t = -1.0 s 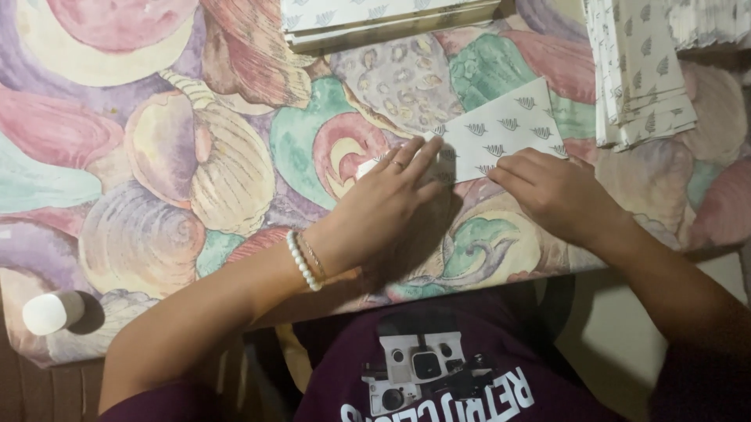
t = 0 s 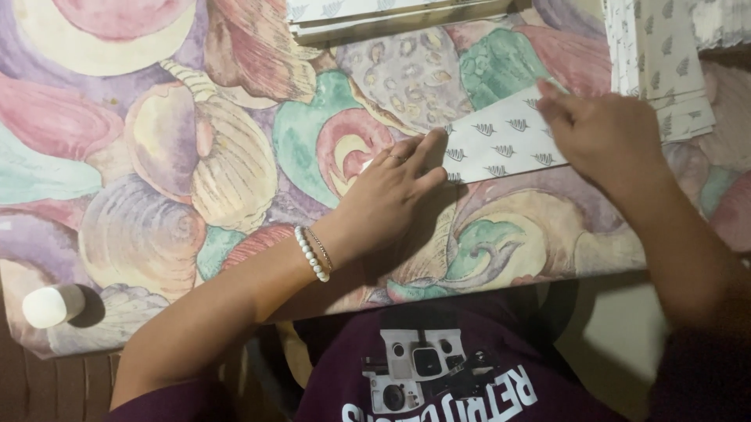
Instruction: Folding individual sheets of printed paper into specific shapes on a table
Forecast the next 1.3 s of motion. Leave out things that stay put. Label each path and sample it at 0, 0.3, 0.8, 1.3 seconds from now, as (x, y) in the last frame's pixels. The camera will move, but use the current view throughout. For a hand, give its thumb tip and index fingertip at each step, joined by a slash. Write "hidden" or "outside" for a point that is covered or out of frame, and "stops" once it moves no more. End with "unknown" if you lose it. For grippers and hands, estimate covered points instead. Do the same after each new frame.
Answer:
left hand: (430, 194)/(437, 182) (431, 200)/(454, 170) (389, 195)/(415, 177) (394, 196)/(426, 171)
right hand: (535, 109)/(532, 93) (540, 116)/(543, 92) (509, 107)/(540, 69) (508, 106)/(519, 93)

